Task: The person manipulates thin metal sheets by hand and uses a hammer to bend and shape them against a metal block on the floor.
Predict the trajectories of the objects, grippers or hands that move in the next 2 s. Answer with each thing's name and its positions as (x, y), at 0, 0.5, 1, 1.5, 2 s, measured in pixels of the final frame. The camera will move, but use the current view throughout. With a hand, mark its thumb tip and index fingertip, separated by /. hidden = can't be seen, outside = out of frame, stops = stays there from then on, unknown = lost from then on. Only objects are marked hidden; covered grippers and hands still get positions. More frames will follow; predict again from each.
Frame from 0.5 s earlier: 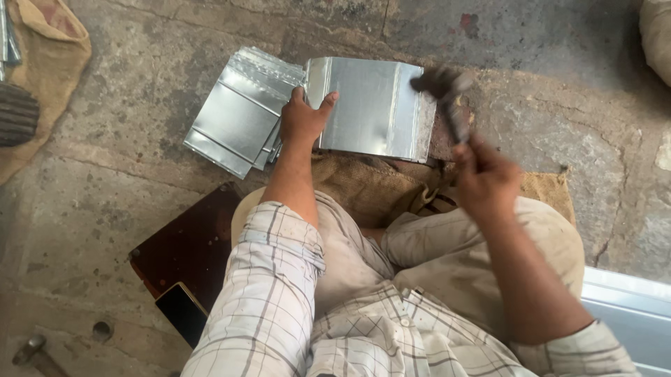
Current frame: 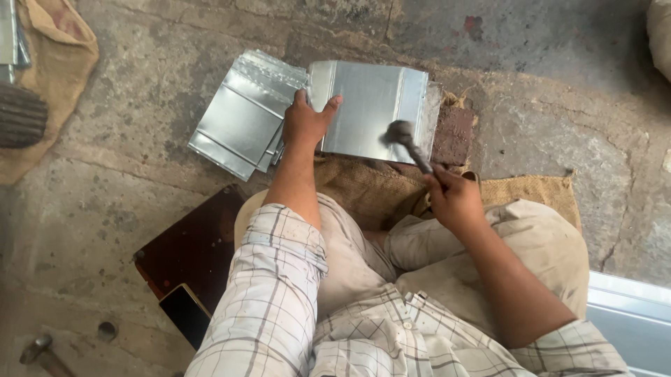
metal hammer: (412, 150) (606, 186) (637, 138) (488, 87) (424, 135)
right hand: (443, 166)/(446, 156) (536, 190)/(545, 159) (584, 173)/(598, 135) (497, 143)/(507, 121) (438, 167)/(447, 147)

